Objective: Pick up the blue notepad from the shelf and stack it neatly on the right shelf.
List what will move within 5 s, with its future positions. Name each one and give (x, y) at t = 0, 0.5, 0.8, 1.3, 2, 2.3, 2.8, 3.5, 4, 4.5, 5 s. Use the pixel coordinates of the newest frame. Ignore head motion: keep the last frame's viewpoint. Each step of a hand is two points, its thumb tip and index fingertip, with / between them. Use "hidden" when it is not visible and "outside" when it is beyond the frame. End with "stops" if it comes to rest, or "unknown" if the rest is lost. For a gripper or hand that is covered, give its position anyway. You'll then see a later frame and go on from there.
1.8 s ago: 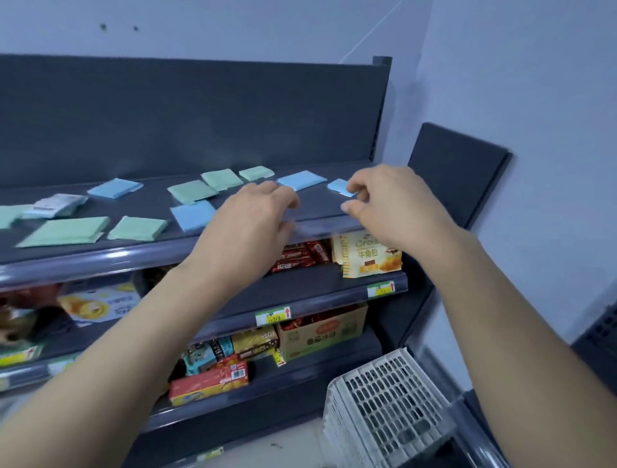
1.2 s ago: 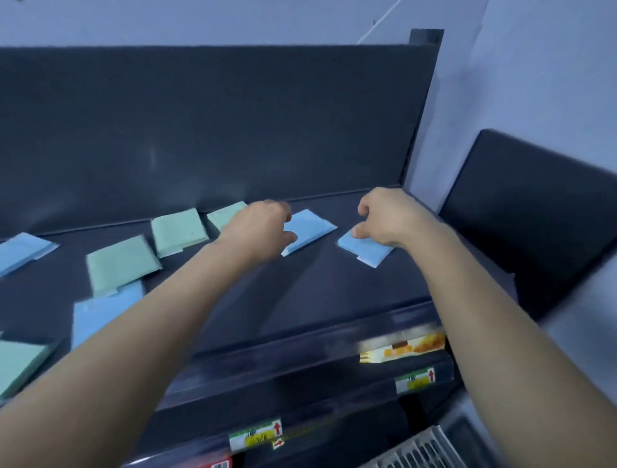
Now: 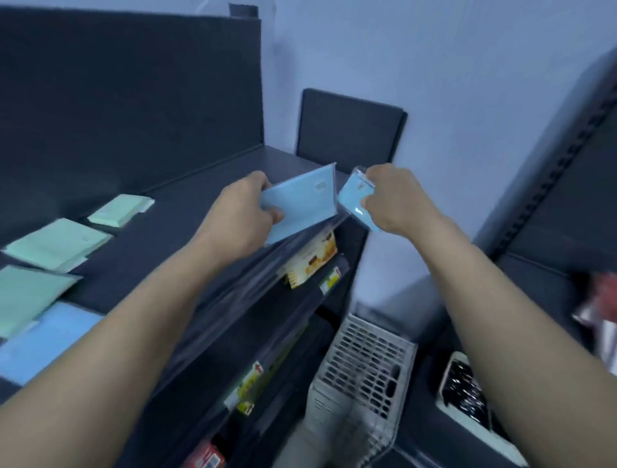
wide blue notepad: (301, 203) outside outside outside outside outside outside hidden hidden hidden hidden
small blue notepad: (359, 200) outside hidden hidden outside outside outside stops
wide blue notepad: (43, 343) (43, 343) (43, 343) (43, 343) (43, 343) (43, 343) (43, 343) (43, 343) (43, 343) (43, 343) (78, 342)
left hand: (279, 204)/(269, 201) outside outside outside outside outside outside outside unknown
right hand: (374, 196)/(370, 194) outside unknown

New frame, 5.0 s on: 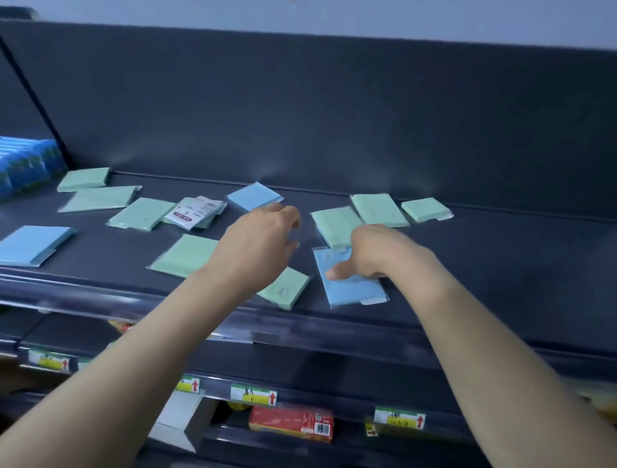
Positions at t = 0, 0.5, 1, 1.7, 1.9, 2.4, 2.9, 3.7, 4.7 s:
wide blue notepad: (349, 277) (350, 262) (319, 191) (360, 228) (444, 278) hidden hidden hidden hidden
square blue notepad: (255, 197) (255, 197) (259, 197) (306, 181) (374, 219) hidden hidden hidden hidden
left hand: (294, 236)/(293, 223) (281, 222)/(281, 213) (247, 193)/(230, 194) (292, 169)/(287, 158) (359, 206)/(352, 199) unknown
right hand: (326, 273)/(365, 265) (347, 254)/(360, 237) (330, 183)/(331, 181) (371, 219)/(373, 212) (476, 282)/(473, 268) unknown

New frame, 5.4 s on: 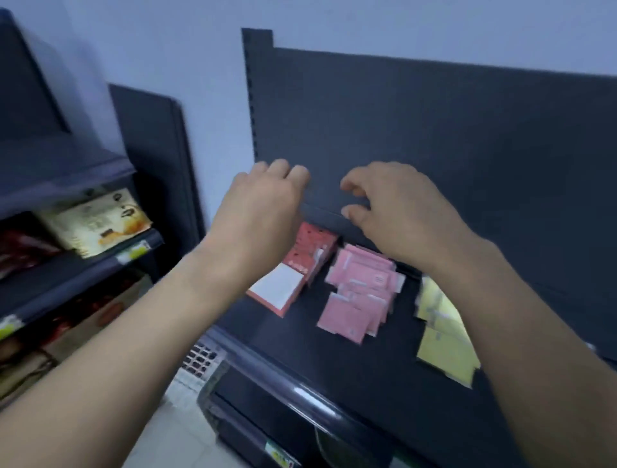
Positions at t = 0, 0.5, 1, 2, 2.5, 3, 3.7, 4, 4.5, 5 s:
left hand: (294, 202)/(298, 180) outside outside outside outside outside unknown
right hand: (341, 202)/(345, 187) outside outside outside outside outside unknown

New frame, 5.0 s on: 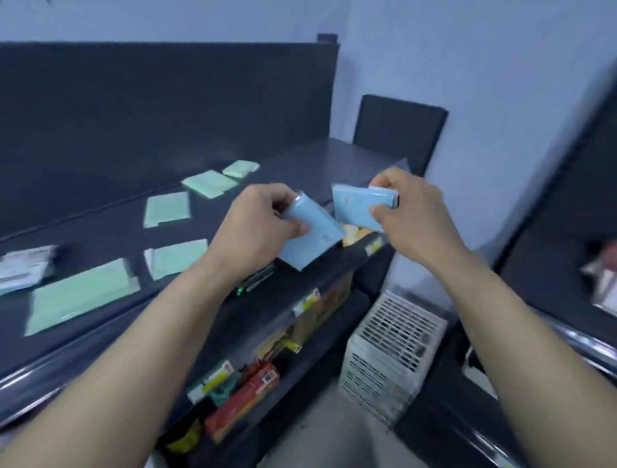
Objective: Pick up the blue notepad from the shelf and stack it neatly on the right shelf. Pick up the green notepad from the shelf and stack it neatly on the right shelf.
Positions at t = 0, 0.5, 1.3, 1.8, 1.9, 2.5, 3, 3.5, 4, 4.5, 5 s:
small blue notepad: (363, 206) outside outside outside outside outside stops
square blue notepad: (310, 232) outside outside outside outside outside hidden hidden hidden hidden hidden
wide green notepad: (167, 208) (167, 208) (167, 208) (167, 208) (167, 208) (167, 208) (167, 208) (167, 208) (167, 208) (167, 208) (180, 205)
left hand: (307, 224)/(306, 221) outside outside outside outside outside outside outside (343, 231)/(330, 207) (154, 226)/(144, 215) (176, 198)/(155, 200)
right hand: (381, 204)/(369, 189) outside outside outside outside outside outside outside (379, 195)/(360, 173) (223, 174)/(211, 166) (227, 155)/(226, 151)

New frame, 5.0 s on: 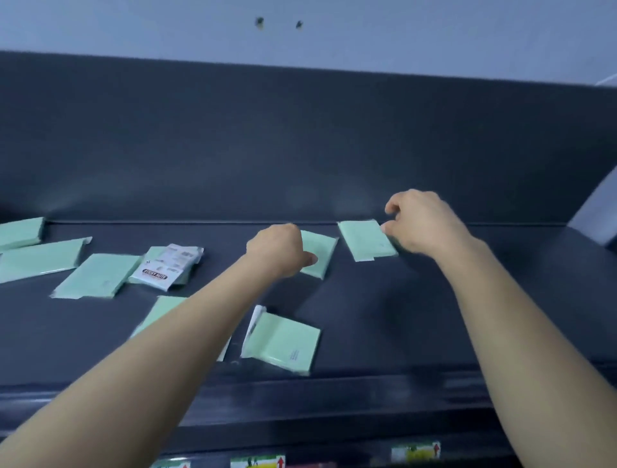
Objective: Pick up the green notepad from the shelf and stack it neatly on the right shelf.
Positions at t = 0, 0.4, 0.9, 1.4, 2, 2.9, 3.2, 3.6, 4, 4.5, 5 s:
wide green notepad: (317, 253) (317, 250) (303, 230) (342, 205) outside hidden hidden hidden hidden hidden hidden
green notepad: (366, 239) (364, 239) (355, 251) (399, 216) outside hidden hidden hidden hidden hidden hidden
left hand: (311, 252)/(287, 252) (324, 259)/(301, 250) (293, 228)/(290, 221) (329, 199)/(325, 197) outside unknown
right hand: (394, 226)/(396, 218) (371, 250)/(370, 218) (354, 257)/(359, 224) (417, 204)/(417, 190) outside unknown

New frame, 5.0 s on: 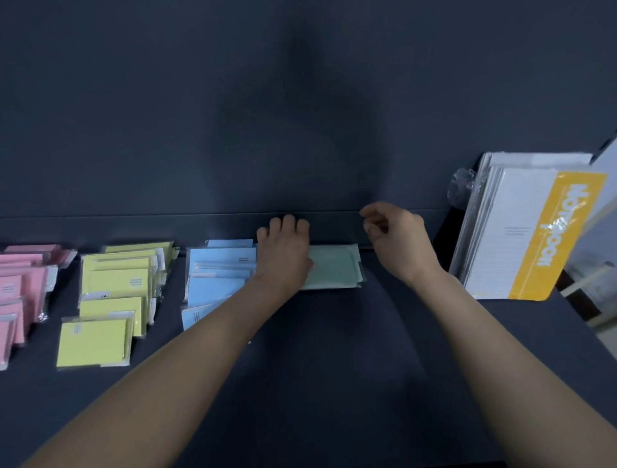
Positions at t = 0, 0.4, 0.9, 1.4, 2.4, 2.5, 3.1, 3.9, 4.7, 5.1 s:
wide green notepad: (328, 268) (314, 275) hidden hidden hidden hidden hidden hidden hidden hidden
left hand: (311, 255)/(303, 225) (226, 219)/(226, 192) unknown
right hand: (372, 224)/(361, 213) (258, 202)/(254, 183) unknown

